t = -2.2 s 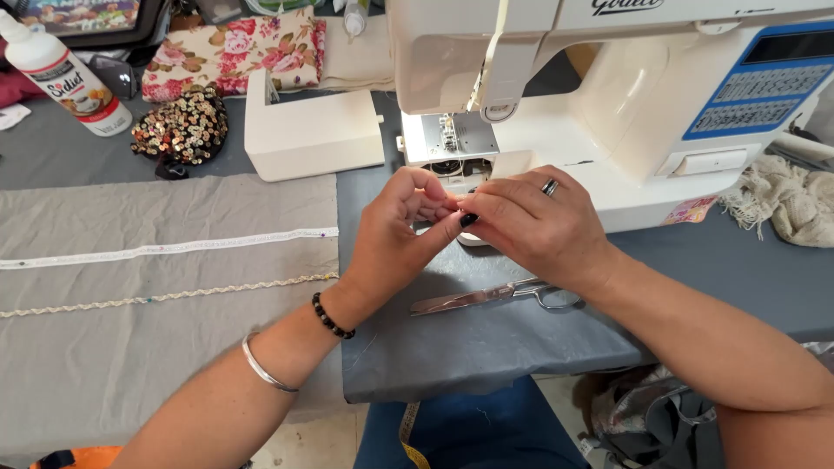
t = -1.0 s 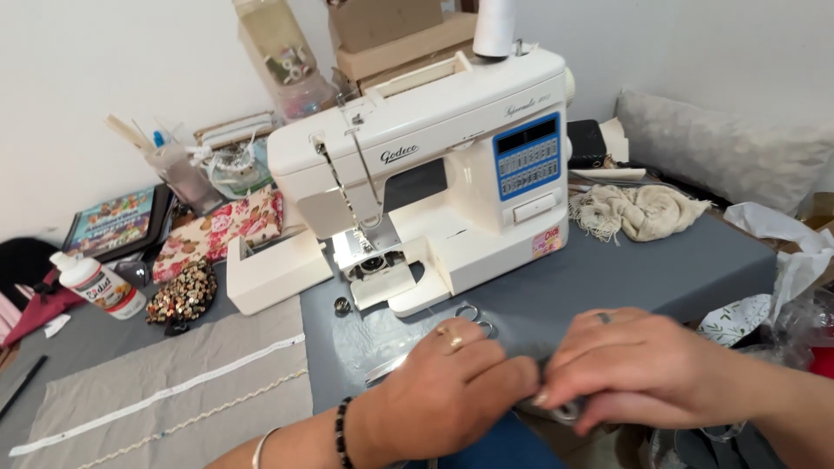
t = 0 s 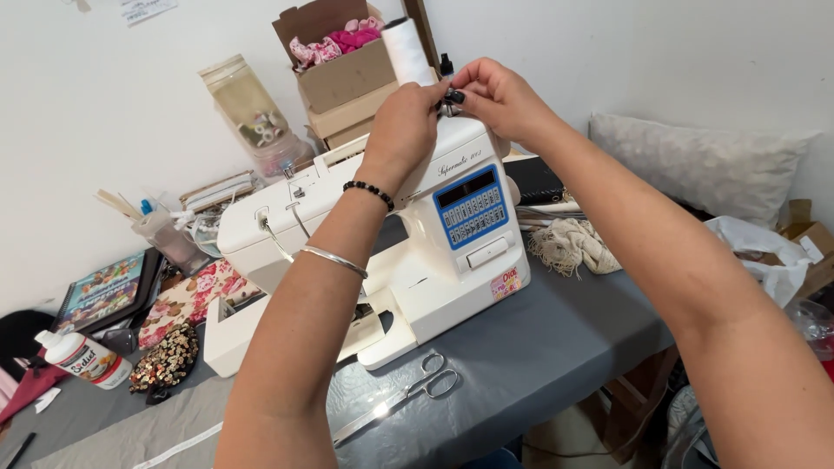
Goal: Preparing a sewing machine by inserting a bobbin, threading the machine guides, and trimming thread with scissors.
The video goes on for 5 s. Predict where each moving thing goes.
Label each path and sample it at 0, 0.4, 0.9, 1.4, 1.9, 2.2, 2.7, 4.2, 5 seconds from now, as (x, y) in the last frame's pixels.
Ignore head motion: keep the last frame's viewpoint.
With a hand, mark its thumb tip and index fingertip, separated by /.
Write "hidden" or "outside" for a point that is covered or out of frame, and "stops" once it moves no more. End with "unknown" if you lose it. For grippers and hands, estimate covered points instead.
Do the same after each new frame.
left hand: (428, 106)/(453, 80) (428, 103)/(448, 88) (428, 111)/(449, 113) (432, 110)/(456, 102) (428, 115)/(447, 120) (427, 117)/(440, 122) (433, 110)/(455, 105) (425, 121)/(444, 121) (427, 120)/(451, 117)
right hand: (456, 96)/(453, 87) (447, 99)/(447, 90) (464, 110)/(454, 105) (455, 110)/(457, 106) (447, 109)/(452, 103) (450, 110)/(464, 109) (448, 109)/(452, 102) stops

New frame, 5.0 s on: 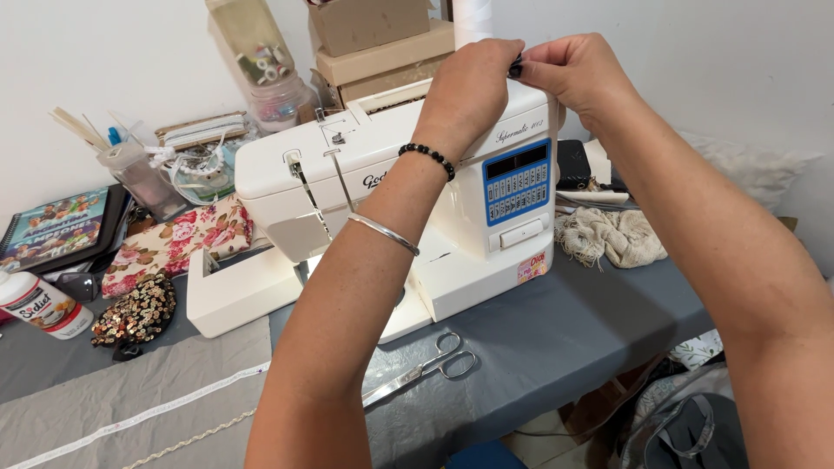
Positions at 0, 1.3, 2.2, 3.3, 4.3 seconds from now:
left hand: (487, 76)/(511, 77) (490, 76)/(513, 80) (498, 74)/(522, 77) (506, 53)/(522, 59) (501, 54)/(517, 53)
right hand: (512, 68)/(514, 66) (513, 67)/(516, 69) (540, 74)/(519, 73) (520, 63)/(521, 62) (513, 67)/(517, 69)

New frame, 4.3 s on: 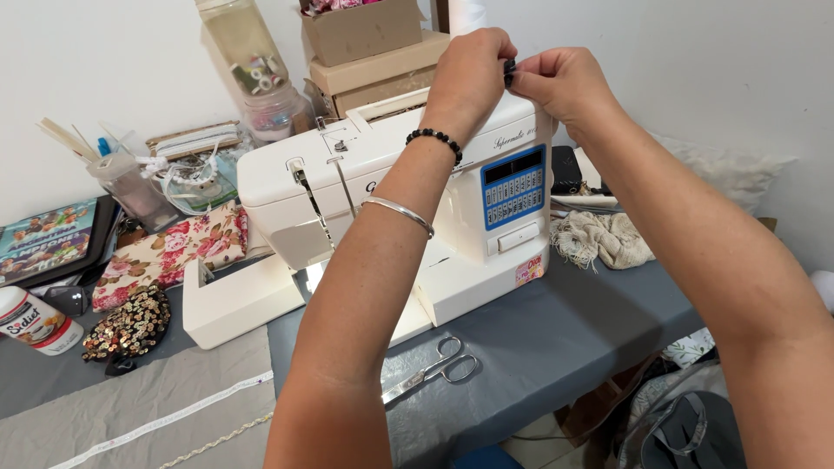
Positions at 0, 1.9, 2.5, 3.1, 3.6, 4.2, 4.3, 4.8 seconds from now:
silver metal scissors: (424, 375) (407, 390) (585, 139) (579, 81) (574, 77) (575, 81) (581, 81) (574, 81)
right hand: (506, 78)/(510, 79) (437, 376)/(419, 377) (563, 136)/(589, 164) (537, 79)/(575, 93) (530, 74)/(572, 93) (534, 74)/(572, 99) (537, 77)/(580, 98) (531, 74)/(569, 92)

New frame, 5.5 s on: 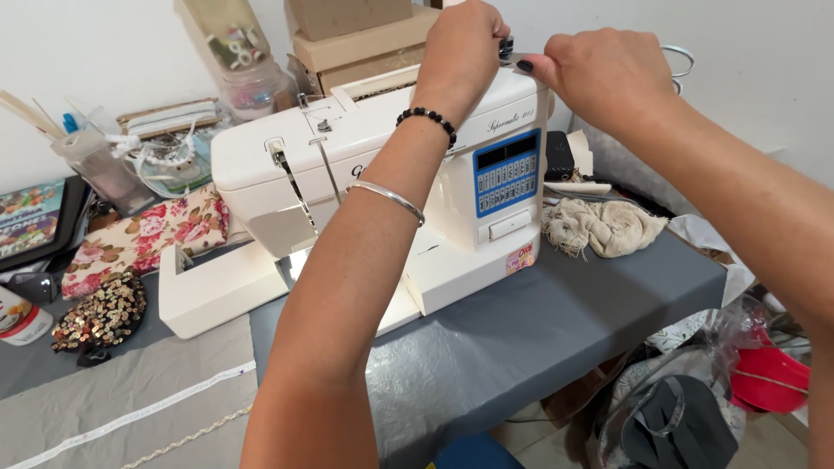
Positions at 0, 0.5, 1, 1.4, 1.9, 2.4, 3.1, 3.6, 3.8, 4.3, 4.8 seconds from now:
silver metal scissors: (576, 64) (576, 64) (603, 71) (594, 62) (584, 60) (583, 58) (584, 64) (588, 73) stops
left hand: (490, 38)/(490, 58) (492, 42)/(504, 49) (490, 39)/(505, 51) (495, 35)/(518, 38) (483, 35)/(515, 34) (486, 37)/(516, 33) (497, 44)/(500, 64) (487, 54)/(498, 56) (483, 44)/(510, 55) stops
right hand: (531, 57)/(569, 76) (533, 54)/(572, 82) (557, 64)/(594, 83) (542, 58)/(568, 70) (534, 54)/(568, 68) (530, 53)/(564, 66) (530, 52)/(563, 69) (529, 57)/(565, 76) (525, 55)/(559, 75) (538, 59)/(576, 78) (534, 59)/(572, 73)

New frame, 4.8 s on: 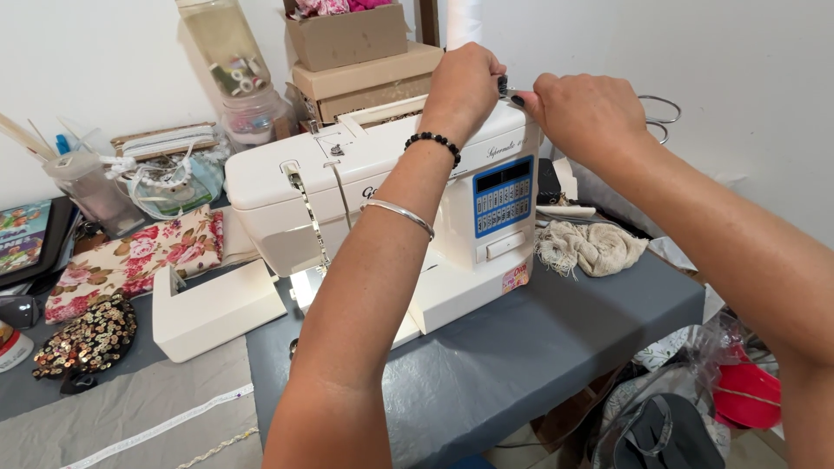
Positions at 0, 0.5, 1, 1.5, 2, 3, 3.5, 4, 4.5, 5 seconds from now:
silver metal scissors: (573, 107) (572, 106) (574, 106) (579, 108) (569, 87) (562, 87) (554, 232) (478, 347) (486, 331) (486, 331)
left hand: (482, 78)/(501, 86) (482, 81)/(501, 85) (482, 86)/(497, 85) (504, 80)/(506, 88) (484, 71)/(510, 69) (486, 80)/(505, 84) (488, 77)/(505, 81) (484, 68)/(505, 64) (488, 75)/(505, 67) (489, 76)/(506, 68)
right hand: (525, 96)/(558, 108) (524, 93)/(558, 109) (525, 92)/(557, 113) (536, 94)/(562, 108) (523, 91)/(540, 96) (516, 84)/(534, 93) (525, 231)/(522, 242) (482, 328)/(474, 317) (499, 99)/(491, 90) (492, 97)/(498, 92)

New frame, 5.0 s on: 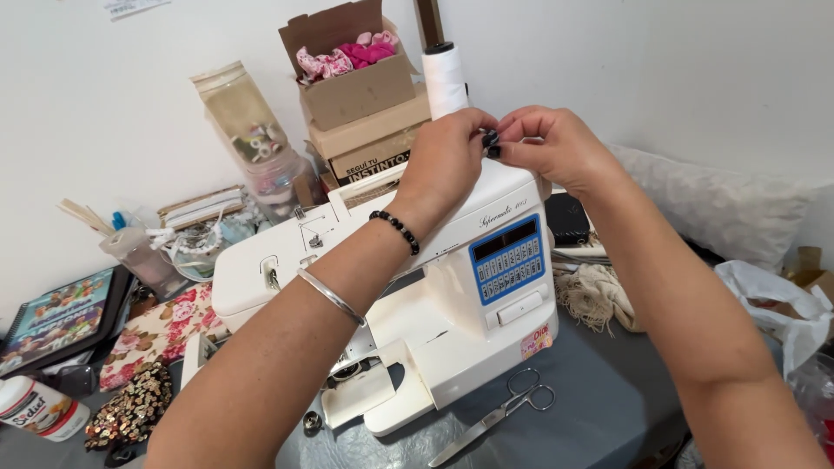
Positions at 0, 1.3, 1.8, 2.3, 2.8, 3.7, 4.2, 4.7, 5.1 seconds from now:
left hand: (480, 137)/(499, 125) (484, 143)/(503, 142) (482, 142)/(500, 141) (484, 136)/(504, 129) (483, 145)/(491, 156) (487, 139)/(499, 149) (481, 139)/(498, 131) stops
right hand: (489, 154)/(496, 147) (497, 152)/(501, 152) (521, 145)/(504, 137) (509, 145)/(499, 133) (512, 153)/(496, 148) (514, 152)/(498, 147) (498, 152)/(500, 144) stops

